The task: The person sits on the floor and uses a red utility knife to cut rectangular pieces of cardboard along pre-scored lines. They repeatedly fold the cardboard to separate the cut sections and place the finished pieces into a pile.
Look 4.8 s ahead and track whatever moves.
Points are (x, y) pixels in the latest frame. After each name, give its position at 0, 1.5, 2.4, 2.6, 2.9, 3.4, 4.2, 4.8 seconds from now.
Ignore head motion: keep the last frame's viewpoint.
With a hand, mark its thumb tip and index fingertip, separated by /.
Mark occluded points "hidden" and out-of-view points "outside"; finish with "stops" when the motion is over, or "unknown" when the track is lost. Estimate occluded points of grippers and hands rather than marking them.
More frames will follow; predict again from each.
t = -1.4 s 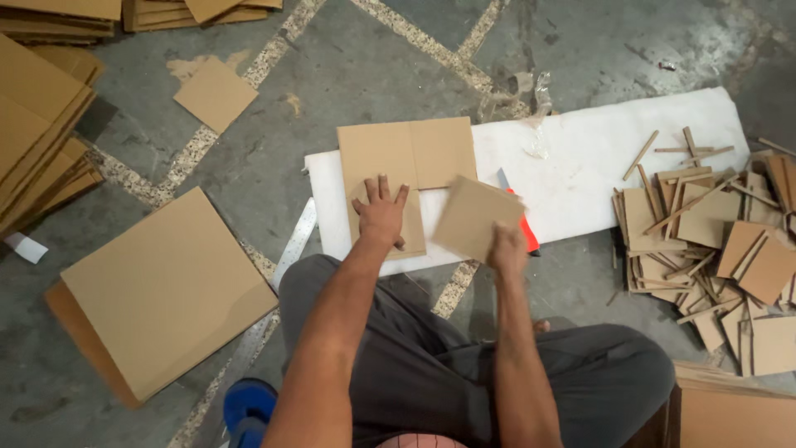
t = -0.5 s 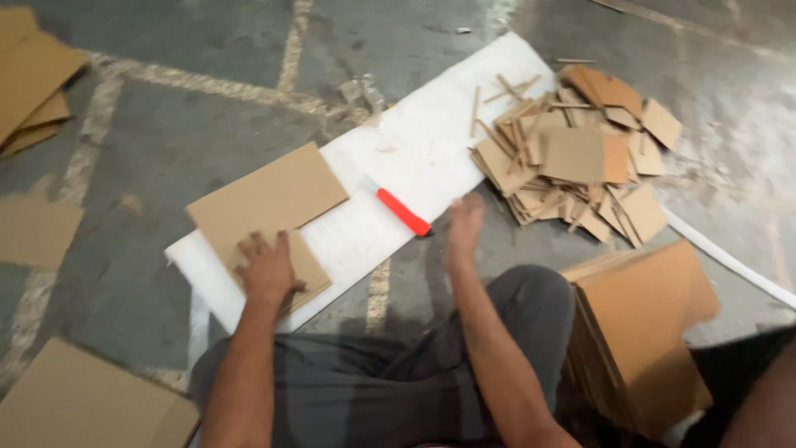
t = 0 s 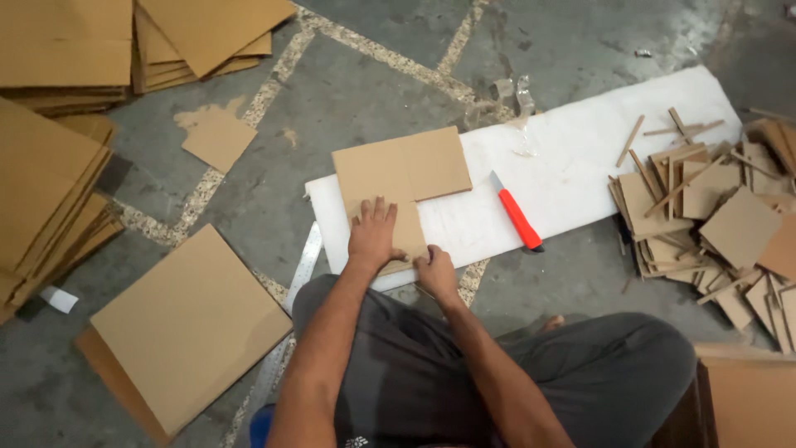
L-shaped cardboard piece: (386, 180) (306, 113) (331, 107) (329, 107) (331, 112) (308, 114) (295, 115) (315, 113)
left hand: (404, 262)/(391, 204) (309, 109)/(292, 98) (313, 111)/(293, 98) (310, 111)/(295, 104) (310, 118)/(294, 107) (311, 119)/(294, 108) (230, 119)/(215, 101) (266, 75)/(259, 65)
right hand: (418, 258)/(430, 247) (289, 77)/(272, 65) (372, 108)/(371, 98) (376, 109)/(373, 103) (366, 114)/(366, 100) (305, 88)/(304, 75) (359, 73)/(360, 65) (391, 122)/(391, 113)

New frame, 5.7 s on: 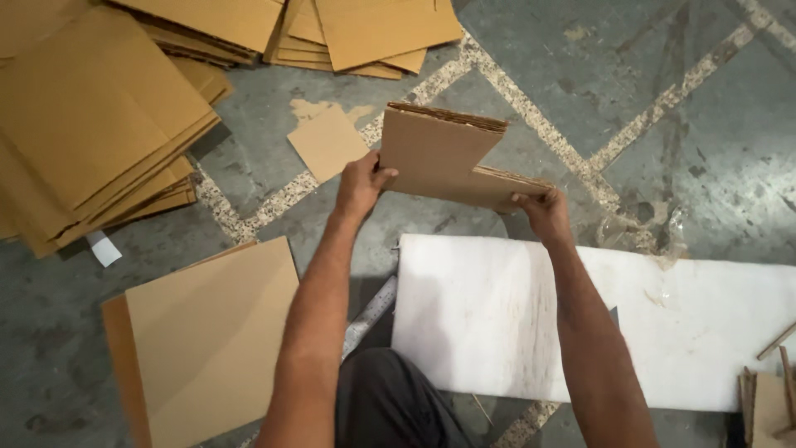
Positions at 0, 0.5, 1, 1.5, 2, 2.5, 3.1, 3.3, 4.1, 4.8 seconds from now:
L-shaped cardboard piece: (442, 162) (443, 165) (456, 283) (453, 292) (524, 306) (524, 311) (453, 287) (449, 289) (447, 276) (445, 294)
left hand: (395, 170)/(386, 160) (396, 166)/(386, 148) (411, 280)/(393, 259) (413, 291)/(399, 278) (524, 377)/(501, 341) (538, 397)/(514, 359) (400, 289)/(399, 278) (396, 295)/(397, 288) (460, 306)/(457, 301) (506, 354)/(522, 296)
right hand: (515, 198)/(518, 191) (514, 197)/(516, 187) (525, 295)/(550, 282) (518, 301)/(544, 293) (536, 327)/(532, 311) (524, 337)/(513, 324) (521, 300)/(545, 289) (516, 303)/(542, 291) (518, 305)/(545, 290) (526, 308)/(547, 293)

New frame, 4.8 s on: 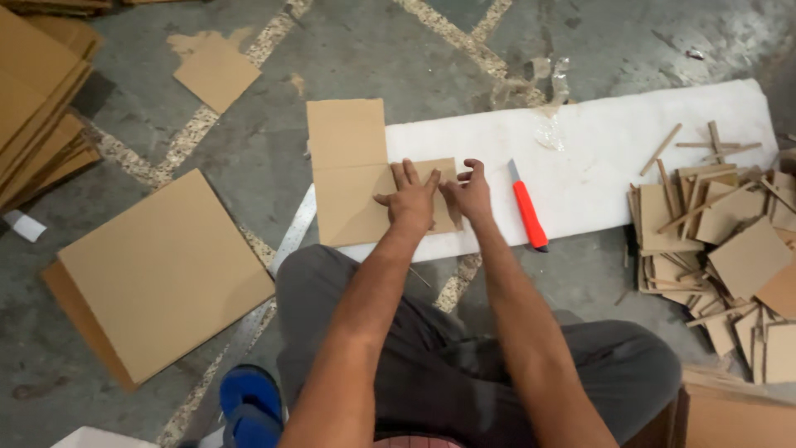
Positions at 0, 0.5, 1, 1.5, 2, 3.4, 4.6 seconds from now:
red utility knife: (529, 210) (528, 198) (468, 198) (463, 185) (462, 185) (470, 253) (460, 181)
left hand: (430, 227)/(436, 170) (435, 228)/(440, 168) (433, 232)/(438, 168) (428, 227)/(439, 166) (425, 196)/(440, 163) (424, 198)/(438, 166) (429, 200)/(441, 170)
right hand: (448, 184)/(466, 166) (524, 221)/(537, 207) (469, 225)/(481, 197) (463, 213)/(467, 180) (465, 217)/(465, 178) (475, 290)/(475, 248) (466, 212)/(463, 172)

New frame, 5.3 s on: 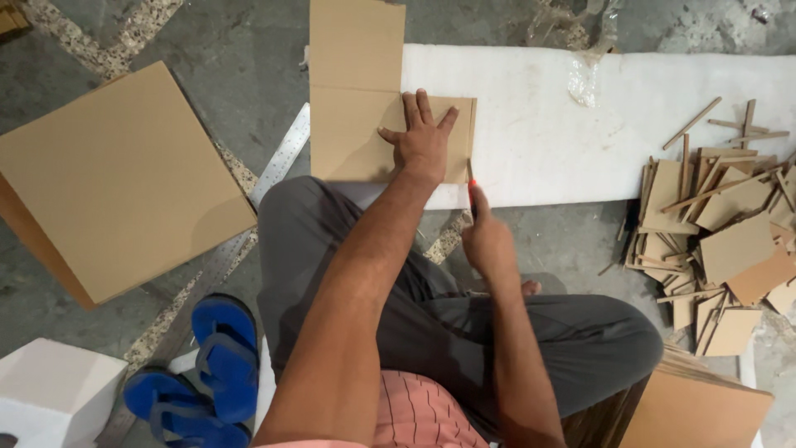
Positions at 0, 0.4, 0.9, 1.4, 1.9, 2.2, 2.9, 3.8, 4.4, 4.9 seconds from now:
L-shaped cardboard piece: (367, 112) (370, 111) (368, 112) (368, 109) (367, 107) (369, 103) (372, 96) (367, 105) (367, 100) (366, 97)
red utility knife: (473, 190) (474, 213) (485, 147) (476, 126) (471, 190) (472, 192) (476, 195) (489, 213) (554, 170) (554, 170)
thin cardboard strips: (473, 128) (473, 128) (473, 128) (473, 128) (473, 128) (473, 128) (473, 128) (473, 128) (489, 123) (473, 111)
left hand: (432, 142)/(454, 107) (437, 155)/(456, 107) (436, 176)/(455, 108) (434, 142)/(454, 107) (430, 141)/(452, 102) (437, 159)/(455, 100) (440, 172)/(461, 99) (438, 169)/(457, 97) (443, 166)/(462, 95) (441, 162)/(461, 92)
right hand: (474, 228)/(480, 186) (474, 253)/(478, 211) (479, 185)/(490, 139) (479, 160)/(481, 112) (472, 224)/(475, 186) (472, 229)/(477, 189) (471, 231)/(478, 188) (476, 242)/(493, 203) (472, 155)/(494, 136) (466, 132)/(476, 128)

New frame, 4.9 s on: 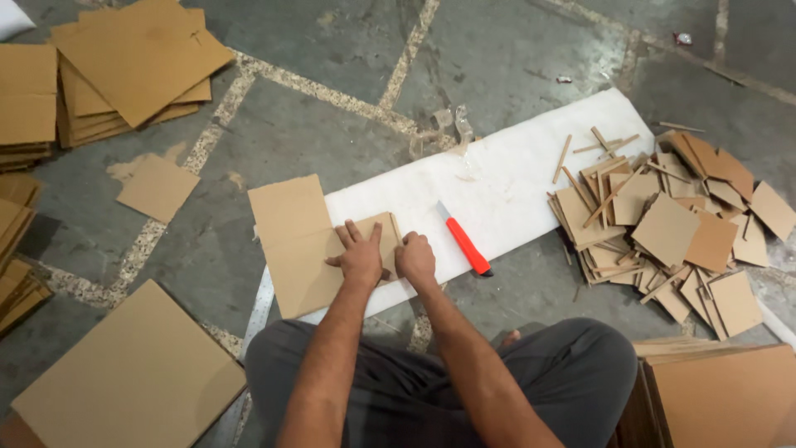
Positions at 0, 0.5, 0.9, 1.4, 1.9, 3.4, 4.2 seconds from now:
L-shaped cardboard piece: (311, 255) (308, 253) (309, 252) (316, 252) (302, 240) (228, 240) (206, 229)
L-shaped cardboard pieces: hidden hidden hidden hidden hidden (337, 259) (610, 243)
thin cardboard strips: (397, 231) (397, 231) (400, 231) (405, 234) (537, 184) hidden hidden
left hand: (387, 276)/(378, 223) (386, 277)/(377, 223) (389, 280)/(371, 224) (336, 278)/(302, 240) (278, 265)/(264, 259) (220, 283)/(213, 281) (195, 285)/(188, 279)
right hand: (399, 247)/(406, 242) (404, 241)/(406, 240) (408, 241)/(413, 236) (411, 249)/(414, 243) (513, 205)/(513, 195) (417, 255)/(410, 253) (640, 333)/(650, 321)

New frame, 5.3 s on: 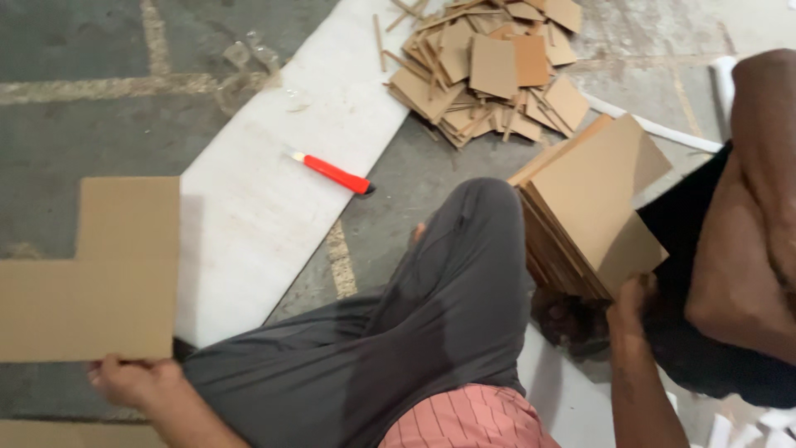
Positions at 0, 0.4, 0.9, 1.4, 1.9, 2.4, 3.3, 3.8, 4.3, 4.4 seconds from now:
L-shaped cardboard piece: (112, 284) (173, 260) (182, 251) stops
L-shaped cardboard pieces: (595, 199) (528, 241) (528, 241) hidden hidden hidden hidden hidden hidden hidden
rectangular cardboard sheets: (75, 436) (75, 436) (75, 436) (75, 436) outside outside outside outside outside outside
left hand: (118, 348)/(99, 341) (150, 312)/(139, 306) (185, 300)/(140, 290) (166, 348)/(147, 338) outside outside outside outside outside outside
right hand: (648, 264)/(643, 265) (566, 256)/(585, 248) (295, 288)/(282, 274) (197, 309)/(183, 287) (197, 321)/(187, 307) (139, 424)/(139, 403) (118, 424)/(96, 404) outside outside outside

